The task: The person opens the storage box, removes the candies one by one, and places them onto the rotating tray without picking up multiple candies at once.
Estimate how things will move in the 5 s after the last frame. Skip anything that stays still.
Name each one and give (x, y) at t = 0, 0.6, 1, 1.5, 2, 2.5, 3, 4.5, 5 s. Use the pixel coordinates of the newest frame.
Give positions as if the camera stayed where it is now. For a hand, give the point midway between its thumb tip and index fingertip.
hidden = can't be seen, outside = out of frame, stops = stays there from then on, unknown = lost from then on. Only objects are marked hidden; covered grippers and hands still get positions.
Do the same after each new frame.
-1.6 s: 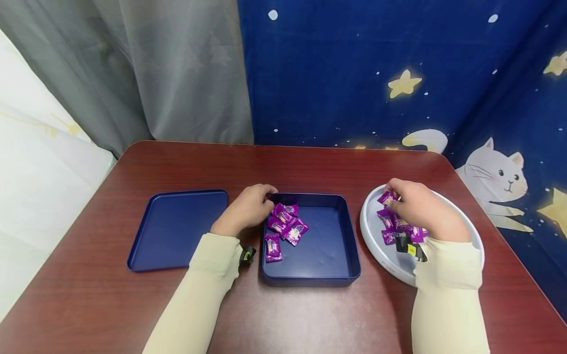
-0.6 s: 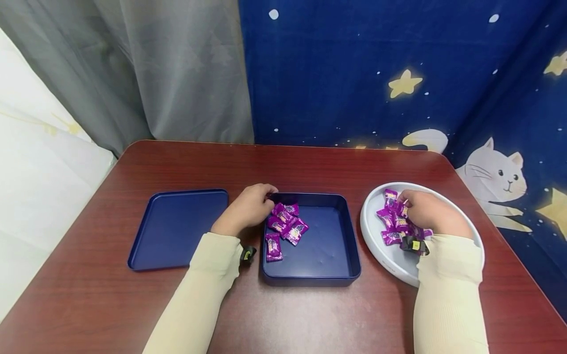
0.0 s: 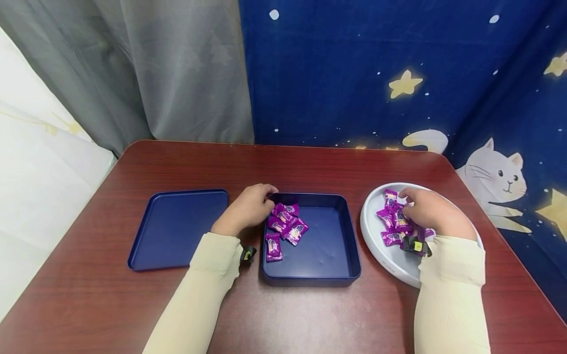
purple wrapped candy: (296, 231) (296, 231) (296, 231) (296, 231) (296, 231) (296, 231) (295, 235) (305, 228) (312, 221)
right hand: (396, 206) (376, 197) (350, 197) (329, 204) (308, 213) (293, 222) (291, 240) (300, 229) (308, 221)

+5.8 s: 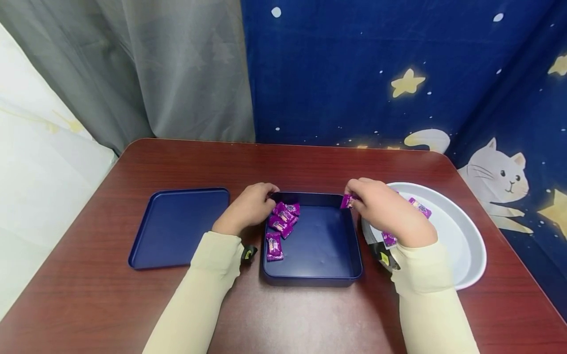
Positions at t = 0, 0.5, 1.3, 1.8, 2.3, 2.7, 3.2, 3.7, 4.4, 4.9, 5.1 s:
purple wrapped candy: (347, 202) (371, 198) (406, 204) (409, 206) stops
right hand: (345, 201) (368, 200) (405, 206) (406, 208) (405, 206) (403, 206) (391, 199) (360, 195) (328, 200) (301, 214) (293, 221)

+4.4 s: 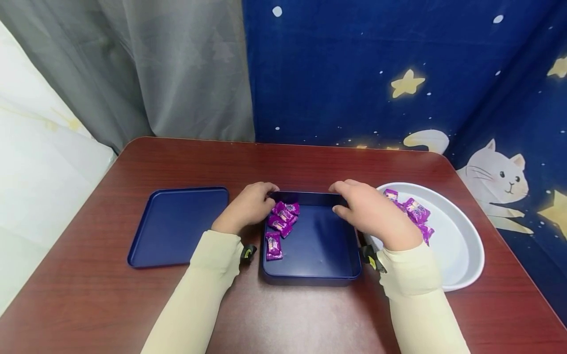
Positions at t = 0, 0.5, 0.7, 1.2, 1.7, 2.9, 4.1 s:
purple wrapped candy: (279, 224) (279, 224) (279, 224) (279, 224) (278, 223) (286, 230) (301, 232)
right hand: (328, 200) (301, 214) (293, 221) (283, 231) (282, 238) (287, 240) (299, 235)

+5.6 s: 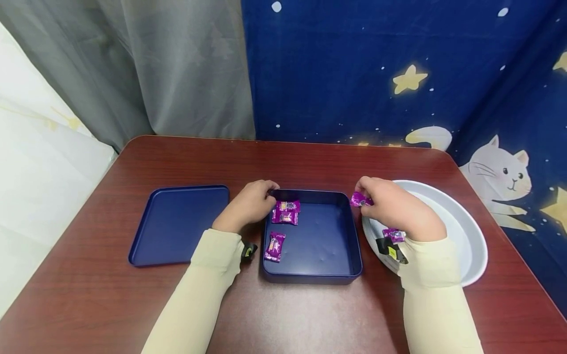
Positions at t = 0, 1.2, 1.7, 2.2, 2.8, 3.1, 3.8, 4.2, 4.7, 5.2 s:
purple wrapped candy: (361, 200) (406, 204) stops
right hand: (356, 204) (401, 211) (401, 209) (396, 201) (368, 197) (352, 198) (308, 208) (295, 216) (283, 224) (280, 225)

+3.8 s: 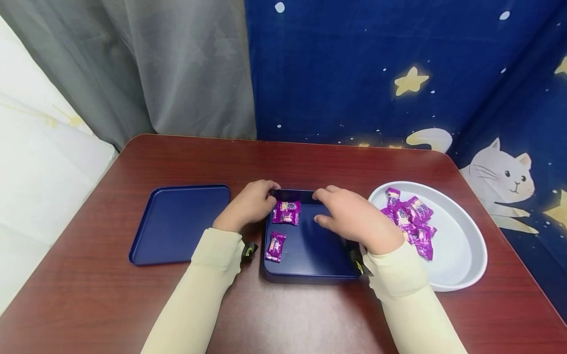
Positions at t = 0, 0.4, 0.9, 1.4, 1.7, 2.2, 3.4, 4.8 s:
purple wrapped candy: (286, 216) (286, 216) (286, 216) (280, 219) (285, 224) (298, 222) (327, 205) (396, 196)
right hand: (310, 209) (296, 217) (284, 224) (280, 225) (284, 228) (294, 224) (322, 207) (389, 200)

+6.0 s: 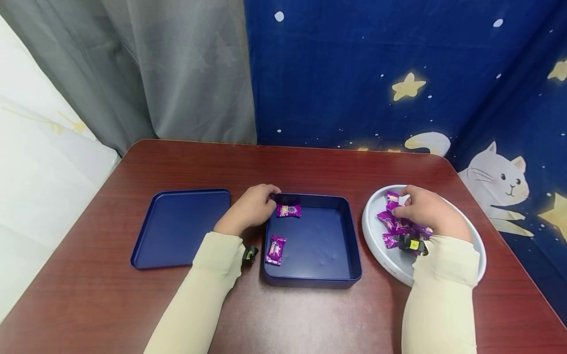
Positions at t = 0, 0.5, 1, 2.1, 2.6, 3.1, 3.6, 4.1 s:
purple wrapped candy: (289, 210) (289, 210) (289, 210) (289, 210) (283, 211) (291, 224) (293, 225) (301, 224)
right hand: (391, 206) (378, 193) (350, 190) (287, 213) (281, 218) (290, 225) (292, 228) (302, 228)

